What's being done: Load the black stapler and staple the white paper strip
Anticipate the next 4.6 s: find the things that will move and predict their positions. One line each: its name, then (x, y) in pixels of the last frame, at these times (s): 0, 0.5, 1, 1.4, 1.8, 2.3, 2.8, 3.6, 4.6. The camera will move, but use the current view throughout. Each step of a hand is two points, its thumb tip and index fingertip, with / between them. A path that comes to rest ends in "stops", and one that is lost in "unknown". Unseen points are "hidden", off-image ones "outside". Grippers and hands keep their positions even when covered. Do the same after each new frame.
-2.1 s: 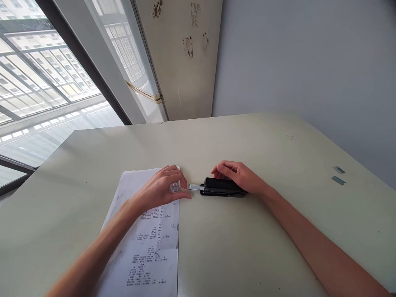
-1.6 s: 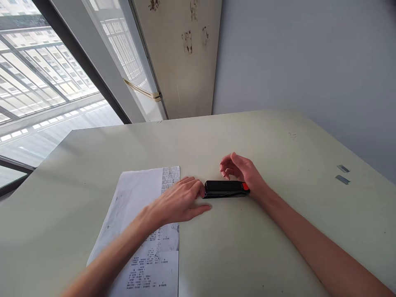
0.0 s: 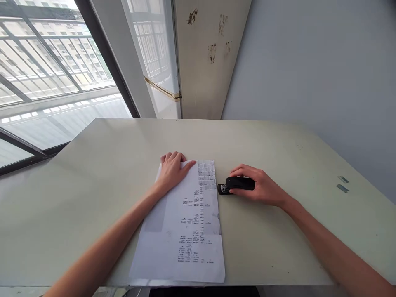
white printed paper: (184, 216) (194, 219) (202, 217) (205, 218) stops
left hand: (194, 162)/(185, 166) (198, 170)/(199, 169) (218, 227)/(225, 200) (221, 233)/(228, 201) stops
right hand: (231, 191)/(231, 184) (238, 170)/(229, 167) (226, 164)/(222, 162) (226, 164)/(222, 163) (224, 166)/(221, 164) (223, 168)/(220, 165) (225, 166)/(221, 165) (223, 167)/(219, 166) (220, 173)/(216, 165)

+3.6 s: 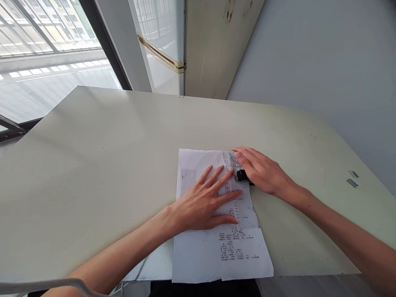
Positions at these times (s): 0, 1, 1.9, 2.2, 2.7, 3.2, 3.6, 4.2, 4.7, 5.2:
black stapler with red button: (244, 177) (253, 177) (254, 176) (265, 179) (283, 173) (299, 164) (246, 156) (217, 151) (217, 150) (206, 160)
white printed paper: (217, 210) (216, 210) (185, 210) (186, 207) (253, 183) (298, 170) (297, 176) stops
left hand: (238, 225)/(242, 193) (237, 225)/(243, 192) (199, 212)/(211, 184) (165, 217)/(176, 184) (240, 183)/(249, 161) (276, 172)/(282, 152) (202, 148)/(198, 140) (183, 139)/(182, 139) (150, 122)/(157, 126) (164, 135)/(175, 133)
right hand: (239, 154)/(231, 152) (232, 160)/(226, 151) (263, 182)/(258, 170) (270, 188)/(269, 180) (299, 177)/(287, 174) (309, 172)/(307, 168) (255, 161)/(250, 156) (240, 143)/(226, 145) (229, 151)/(224, 148) (214, 159)/(212, 165)

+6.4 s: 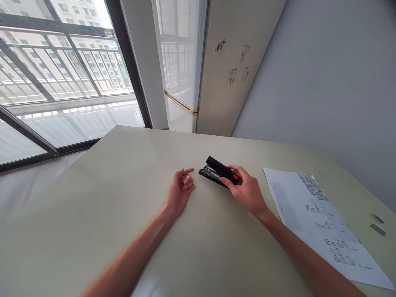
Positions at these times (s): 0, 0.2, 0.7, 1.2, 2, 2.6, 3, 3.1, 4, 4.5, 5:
black stapler with red button: (219, 172) (208, 162) (198, 149) stops
short staple strip: hidden (185, 181) (187, 184) (239, 196) hidden hidden hidden hidden hidden hidden hidden
left hand: (186, 170)/(192, 171) (179, 169)/(188, 169) (177, 168)/(191, 166) (182, 162)/(195, 165) (178, 177)/(188, 184) (176, 203)/(185, 206) (171, 220)/(183, 219) (172, 223)/(184, 220) (172, 232)/(186, 222) (170, 226)/(186, 221) (172, 228)/(187, 223)
right hand: (222, 178)/(225, 170) (211, 166)/(213, 159) (199, 168)/(195, 160) (239, 200)/(231, 195) (378, 226)/(390, 213) (376, 219)/(369, 211) (374, 226)/(371, 216) (373, 226)/(372, 217) (374, 231)/(362, 224) (375, 233)/(365, 227) (376, 235)/(365, 228)

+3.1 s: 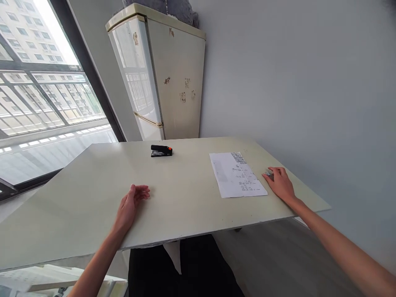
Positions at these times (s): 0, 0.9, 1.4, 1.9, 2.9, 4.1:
white printed paper: (236, 173) (236, 173) (236, 173) (236, 173) (236, 173) (160, 193)
left hand: (136, 183)/(148, 189) (136, 186)/(150, 190) (136, 186)/(150, 190) (136, 186)/(150, 191) (197, 200)/(198, 198) (140, 210)/(147, 202)
right hand: (265, 174)/(268, 170) (266, 177)/(264, 176) (267, 177)/(265, 177) (266, 178)/(265, 177) (265, 178)/(263, 177) (236, 174)/(237, 173)

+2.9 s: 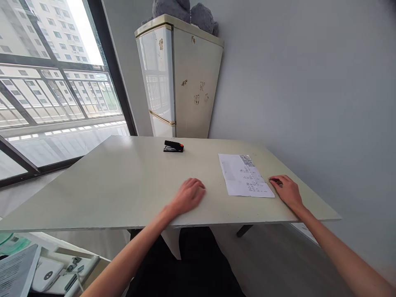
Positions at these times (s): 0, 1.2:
white printed paper: (244, 174) (171, 183)
left hand: (205, 191)/(206, 190) (155, 192)/(160, 187)
right hand: (271, 180)/(270, 180) (244, 172)/(245, 172)

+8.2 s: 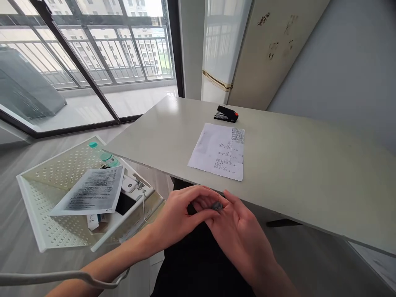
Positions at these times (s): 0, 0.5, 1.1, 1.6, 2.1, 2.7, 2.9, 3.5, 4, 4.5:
white printed paper: (220, 149) (220, 149) (220, 149) (214, 155) stops
pair of staple strips: (217, 206) (220, 214) (256, 180) (251, 124) (237, 121) (233, 120) (233, 120) (234, 121) (235, 119) (240, 122)
left hand: (218, 213)/(221, 203) (230, 226)/(228, 209) (222, 170)/(222, 167) (213, 125)/(213, 121) (213, 128)/(215, 123) stops
right hand: (224, 187)/(209, 189) (221, 199)/(217, 200) (253, 173)/(253, 171) (249, 114)/(247, 122) (234, 123)/(233, 123) (239, 121)/(237, 120) (235, 122)/(235, 121) (238, 120)/(239, 121) (239, 120)/(240, 121) (247, 120)/(247, 122)

